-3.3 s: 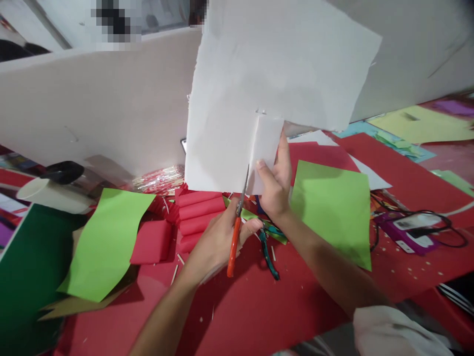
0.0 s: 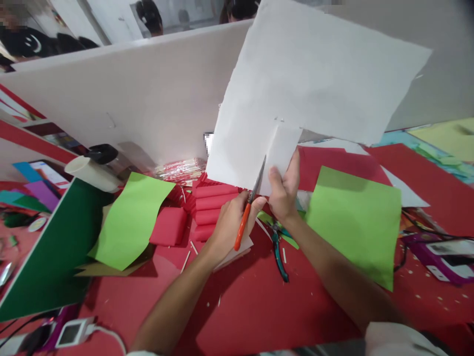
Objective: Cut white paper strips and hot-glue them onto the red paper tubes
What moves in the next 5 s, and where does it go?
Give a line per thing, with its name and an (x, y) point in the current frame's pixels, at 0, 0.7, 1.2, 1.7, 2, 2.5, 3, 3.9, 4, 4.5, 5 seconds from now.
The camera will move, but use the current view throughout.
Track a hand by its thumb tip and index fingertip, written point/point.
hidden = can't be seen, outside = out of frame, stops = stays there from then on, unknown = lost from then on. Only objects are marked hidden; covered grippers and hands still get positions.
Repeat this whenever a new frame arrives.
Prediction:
large white foam sheet: (307, 84) (319, 85) (311, 86) (327, 72) (323, 74) (306, 79) (322, 79) (321, 82) (318, 85) (318, 93) (319, 92)
orange and yellow handled scissors: (250, 201) (258, 208) (258, 206) (258, 206) (256, 207) (253, 207) (253, 205) (255, 200) stops
white foam strips: (280, 159) (292, 161) (286, 161) (293, 159) (285, 162) (280, 166) (286, 164) stops
left hand: (265, 199)/(254, 212) (272, 206)/(258, 210) (276, 210)/(260, 207) (271, 208)/(261, 203) (271, 210)/(261, 209) (283, 218)/(255, 223) (276, 219)/(259, 213) (270, 204)/(256, 207) (269, 203)/(257, 208) (268, 199)/(252, 203) (270, 204)/(254, 205)
right hand: (272, 167)/(290, 136) (288, 153)/(291, 138) (284, 154)/(283, 140) (290, 154)/(287, 137) (282, 156)/(277, 141) (275, 161)/(271, 148) (284, 159)/(283, 142) (284, 158)/(287, 138) (282, 159)/(284, 141) (282, 160)/(281, 145) (285, 160)/(281, 147)

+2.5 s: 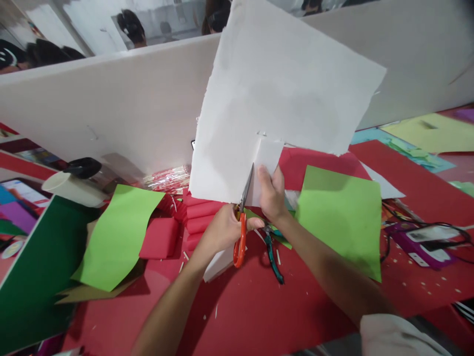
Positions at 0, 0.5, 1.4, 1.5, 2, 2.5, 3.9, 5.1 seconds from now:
large white foam sheet: (280, 89) (294, 89) (293, 92) (290, 94) (292, 101) (293, 100) (298, 98) (297, 90)
orange and yellow handled scissors: (242, 213) (242, 211) (244, 206) (243, 207) (240, 204) (243, 205) (252, 201) hidden
white foam strips: (264, 170) (270, 169) (269, 168) (267, 170) (268, 170) (270, 170) stops
left hand: (270, 222)/(245, 228) (264, 223)/(249, 218) (258, 209)/(246, 212) (257, 208)/(247, 213) (256, 203)/(242, 209) (258, 209)/(245, 210) (274, 219)/(248, 209) unknown
right hand: (260, 167)/(255, 154) (267, 164)/(266, 147) (267, 163)/(269, 143) (265, 164)/(266, 146) (266, 165)/(265, 150) (269, 164)/(265, 152) (273, 163)/(274, 145) (269, 162)/(267, 148)

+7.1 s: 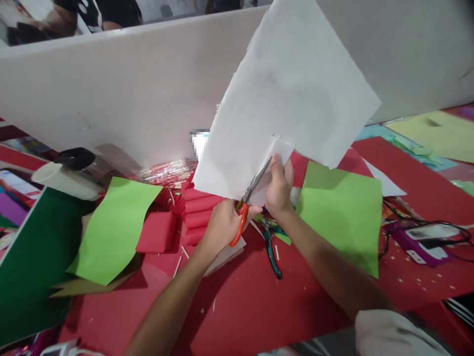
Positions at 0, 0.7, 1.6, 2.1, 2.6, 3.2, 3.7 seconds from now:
large white foam sheet: (287, 99) (280, 106) (274, 121) (275, 126) (274, 115) (285, 111) (293, 98)
right hand: (277, 154)/(268, 149) (281, 151)/(270, 154) (272, 159)/(266, 154) (268, 161)/(263, 162) (271, 158)/(264, 160) (274, 159)/(270, 152) (274, 158)/(268, 147)

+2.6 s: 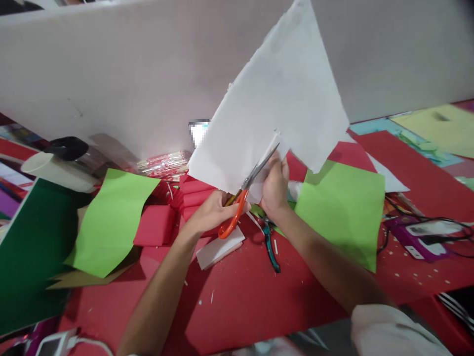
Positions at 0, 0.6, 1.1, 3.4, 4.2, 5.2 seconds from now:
large white foam sheet: (278, 104) (289, 100) (300, 84) (284, 92) (289, 88) (278, 92)
orange and yellow handled scissors: (242, 191) (245, 190) (244, 191) (249, 182) (248, 185) (244, 185)
right hand: (273, 151)/(266, 153) (276, 152)/(272, 145) (277, 151)/(270, 140) (275, 150)/(269, 152) (273, 151)/(268, 153) (267, 155)/(262, 153)

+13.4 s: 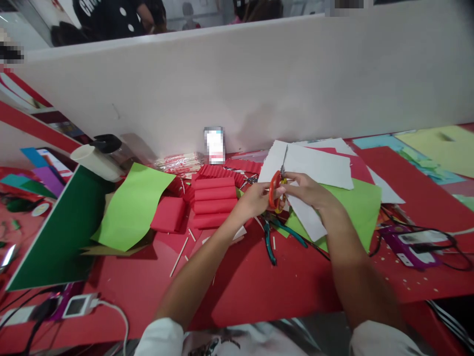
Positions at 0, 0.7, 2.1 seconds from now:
white foam strips: (307, 215) (313, 197) (260, 245)
row of joined red paper tubes: (215, 202) (216, 202) (216, 191)
left hand: (291, 188)/(288, 195) (217, 196)/(214, 193) (199, 176)/(213, 176)
right hand: (275, 188)/(270, 182) (280, 175)/(284, 180) (225, 224)/(220, 219)

